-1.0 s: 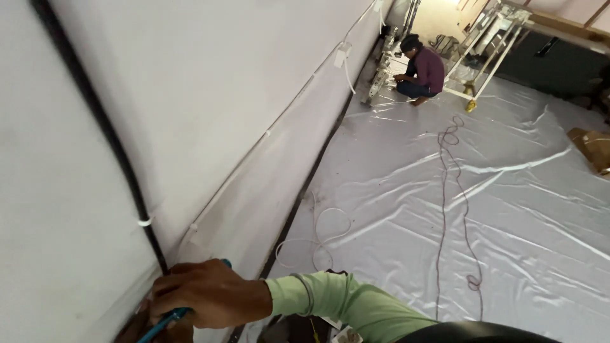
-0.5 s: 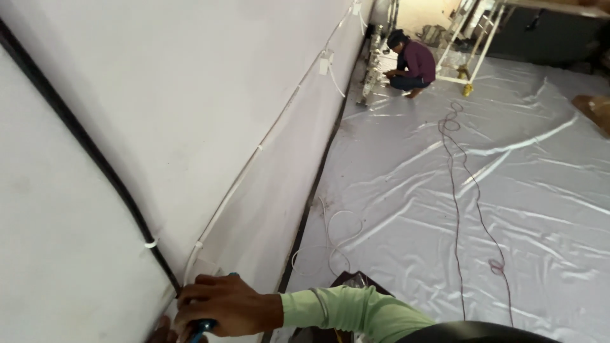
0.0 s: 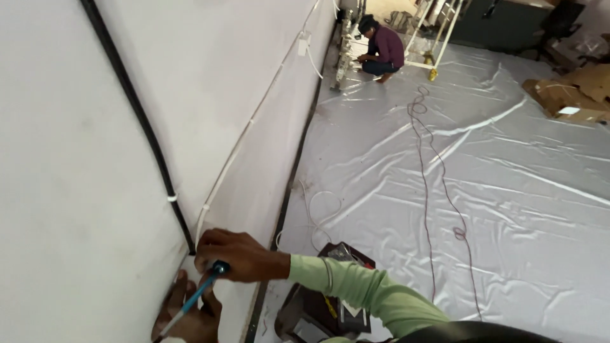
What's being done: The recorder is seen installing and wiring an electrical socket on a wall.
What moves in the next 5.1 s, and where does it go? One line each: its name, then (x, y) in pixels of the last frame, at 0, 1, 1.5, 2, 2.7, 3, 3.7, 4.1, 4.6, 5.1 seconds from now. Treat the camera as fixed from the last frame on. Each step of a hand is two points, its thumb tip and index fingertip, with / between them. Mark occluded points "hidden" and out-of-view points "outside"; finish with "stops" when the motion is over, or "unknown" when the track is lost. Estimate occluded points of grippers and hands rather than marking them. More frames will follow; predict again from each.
blue-handled screwdriver: (208, 283) (337, 255) (338, 254) (334, 261) (340, 268) (351, 271) (350, 266) (351, 272) (340, 269) (340, 270)
left hand: (195, 307)/(181, 308) (275, 229)/(263, 226) (274, 231)/(265, 226) (273, 235)/(266, 231) (317, 259)/(326, 252) (338, 260)/(342, 257) (325, 262)/(332, 255) (322, 264)/(326, 253) stops
right hand: (205, 281)/(205, 267) (348, 267)/(345, 245) (357, 268)/(345, 243) (348, 278)/(343, 252) (363, 259)/(352, 276) (370, 294)/(379, 269) (385, 264)/(383, 284) (382, 277)/(383, 290) (363, 284)/(362, 289) (350, 300)/(359, 267)

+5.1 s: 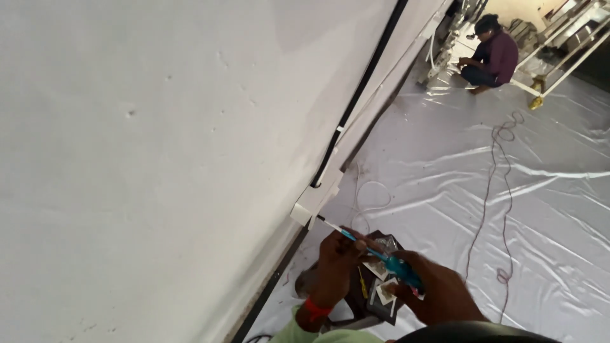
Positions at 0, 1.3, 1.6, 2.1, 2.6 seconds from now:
blue-handled screwdriver: (377, 254) (376, 252) (378, 254) (372, 255) (341, 244)
left hand: (362, 241)/(363, 238) (353, 231)/(359, 231) (355, 234)/(362, 233) (346, 229)/(355, 233) (333, 233)/(348, 241)
right hand: (385, 285)/(395, 256) (387, 276)/(402, 250) (402, 268)/(395, 275) (393, 272)/(388, 272) (362, 255)/(347, 243)

